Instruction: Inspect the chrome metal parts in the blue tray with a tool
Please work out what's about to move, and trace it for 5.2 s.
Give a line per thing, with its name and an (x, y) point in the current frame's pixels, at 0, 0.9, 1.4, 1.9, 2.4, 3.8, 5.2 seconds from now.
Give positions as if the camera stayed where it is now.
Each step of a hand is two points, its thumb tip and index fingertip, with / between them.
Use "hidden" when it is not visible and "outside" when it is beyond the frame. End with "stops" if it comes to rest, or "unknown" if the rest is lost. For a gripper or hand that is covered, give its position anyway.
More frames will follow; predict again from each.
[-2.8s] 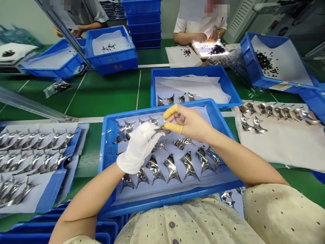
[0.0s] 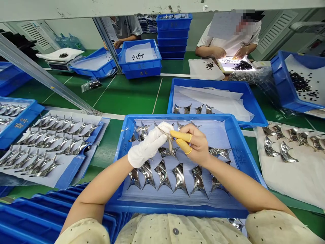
slim metal hand tool: (175, 137) (175, 138) (175, 137) (178, 135) (176, 138) (176, 139) (190, 130)
curved chrome metal part: (169, 139) (169, 140) (170, 140) (172, 140) (170, 140) (172, 142) (168, 123)
left hand: (167, 136)/(174, 136) (167, 139)/(174, 140) (168, 138)/(175, 138) (169, 138)/(174, 140) (168, 138)/(174, 139) (170, 140)/(176, 141) (170, 130)/(164, 137)
right hand: (178, 139)/(171, 135) (177, 141)/(172, 134) (176, 140)/(172, 134) (178, 137)/(172, 132) (177, 139)/(172, 134) (178, 141)/(173, 138) (185, 136)/(181, 134)

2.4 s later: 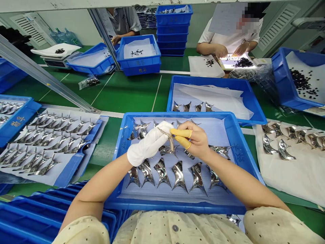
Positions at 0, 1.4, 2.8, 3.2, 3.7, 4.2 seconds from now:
slim metal hand tool: (176, 136) (176, 137) (189, 128) (191, 141) (218, 138) (212, 147)
curved chrome metal part: (170, 138) (171, 140) (166, 122) (172, 125) (213, 130) (211, 130)
left hand: (167, 136)/(174, 137) (169, 138)/(176, 139) (169, 128)/(163, 135) (173, 128)/(174, 130) (164, 120)/(161, 115) (162, 119)/(161, 117)
right hand: (176, 137)/(171, 132) (177, 139)/(173, 136) (185, 134)/(180, 132) (185, 134)/(185, 137) (215, 140)/(215, 139) (210, 149)/(209, 146)

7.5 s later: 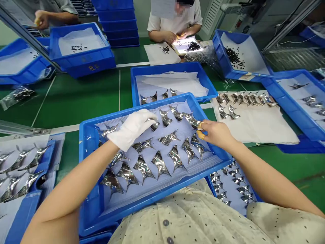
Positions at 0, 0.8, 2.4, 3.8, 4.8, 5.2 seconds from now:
slim metal hand tool: (203, 131) (197, 134) (212, 131) (197, 142) (175, 132) (165, 126)
curved chrome metal part: (192, 121) (193, 123) (199, 126) (194, 129) stops
curved chrome metal part: (169, 138) (169, 138) (169, 138) (169, 138) (166, 139) (155, 140)
left hand: (155, 122)/(157, 121) (181, 103)/(182, 103) (181, 106)/(182, 107) (183, 153)/(185, 152) (142, 129)/(143, 130) (151, 145)/(153, 145)
right hand: (199, 131)/(201, 132) (199, 133)/(198, 134) (206, 133)/(211, 135) (197, 145)/(196, 141) (174, 135)/(176, 129) (150, 135)/(160, 127)

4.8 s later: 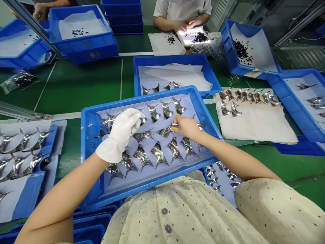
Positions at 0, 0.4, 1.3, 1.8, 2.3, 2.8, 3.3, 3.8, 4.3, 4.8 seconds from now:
slim metal hand tool: (176, 125) (167, 116) (147, 109) (148, 112) (149, 98) (144, 115) (152, 114) (150, 111) (149, 109) (148, 106)
curved chrome metal part: (167, 131) (153, 129) (119, 112) (119, 115) (125, 123) (121, 113) (122, 115) (138, 120) (151, 125) (163, 129)
curved chrome metal part: (143, 136) (143, 136) (143, 136) (143, 136) (143, 136) (143, 136) (143, 136) (143, 136) (142, 135) (130, 126)
left hand: (143, 117)/(144, 118) (152, 132)/(153, 134) (123, 119)/(125, 123) (120, 118)/(125, 129) (122, 121)/(129, 133) (125, 120)/(126, 124) (125, 115)/(131, 118) (126, 117)/(133, 117) (122, 113)/(127, 112) (141, 132)/(137, 133)
right hand: (174, 127)/(177, 122) (152, 122)/(161, 116) (129, 119)/(135, 118) (129, 124)/(138, 112) (132, 108)/(140, 107) (133, 104)/(135, 115) (137, 118)/(138, 121) unknown

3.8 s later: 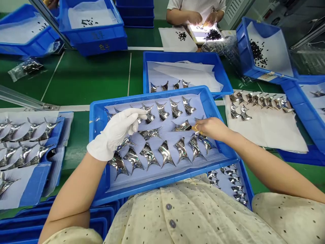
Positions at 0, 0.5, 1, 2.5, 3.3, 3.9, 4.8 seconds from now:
slim metal hand tool: (166, 111) (165, 108) (163, 105) (148, 114) (144, 121) (158, 108) (157, 115)
curved chrome metal part: (153, 119) (167, 124) (180, 130) stops
curved chrome metal part: (151, 134) (150, 133) (144, 125) (130, 121) (136, 126) (138, 118) (134, 110)
left hand: (140, 115)/(146, 115) (135, 110)/(139, 110) (152, 131)/(147, 131) (130, 119)/(140, 123) (134, 127)/(145, 123) (135, 120)/(143, 122) unknown

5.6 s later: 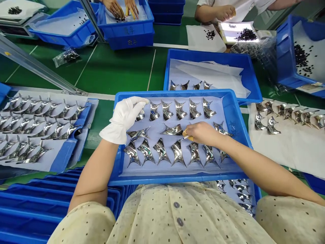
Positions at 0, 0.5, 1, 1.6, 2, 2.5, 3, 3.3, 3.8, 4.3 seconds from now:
slim metal hand tool: (187, 136) (178, 123) (165, 102) (187, 100) (179, 117) (181, 93) (167, 95) (166, 119) (163, 116) (162, 114)
curved chrome metal part: (138, 134) (137, 135) (141, 119) (149, 108) (142, 113) (143, 118) (144, 111) (128, 103) (129, 100) (125, 99)
left hand: (144, 101)/(146, 103) (129, 92)/(132, 92) (145, 132)/(145, 115) (155, 118)/(155, 116) (147, 113)/(152, 119) (138, 106)/(152, 120) (153, 120)/(151, 119) (138, 104)/(139, 111) (136, 101)/(137, 113) (112, 95)/(127, 101)
right hand: (189, 135)/(188, 138) (155, 130)/(149, 132) (151, 115)/(150, 111) (162, 107)/(167, 104) (155, 129)/(164, 124) (166, 98)/(162, 106) (160, 93)/(153, 103) (161, 126)/(156, 119) (154, 112)/(157, 116) (155, 110)/(158, 116)

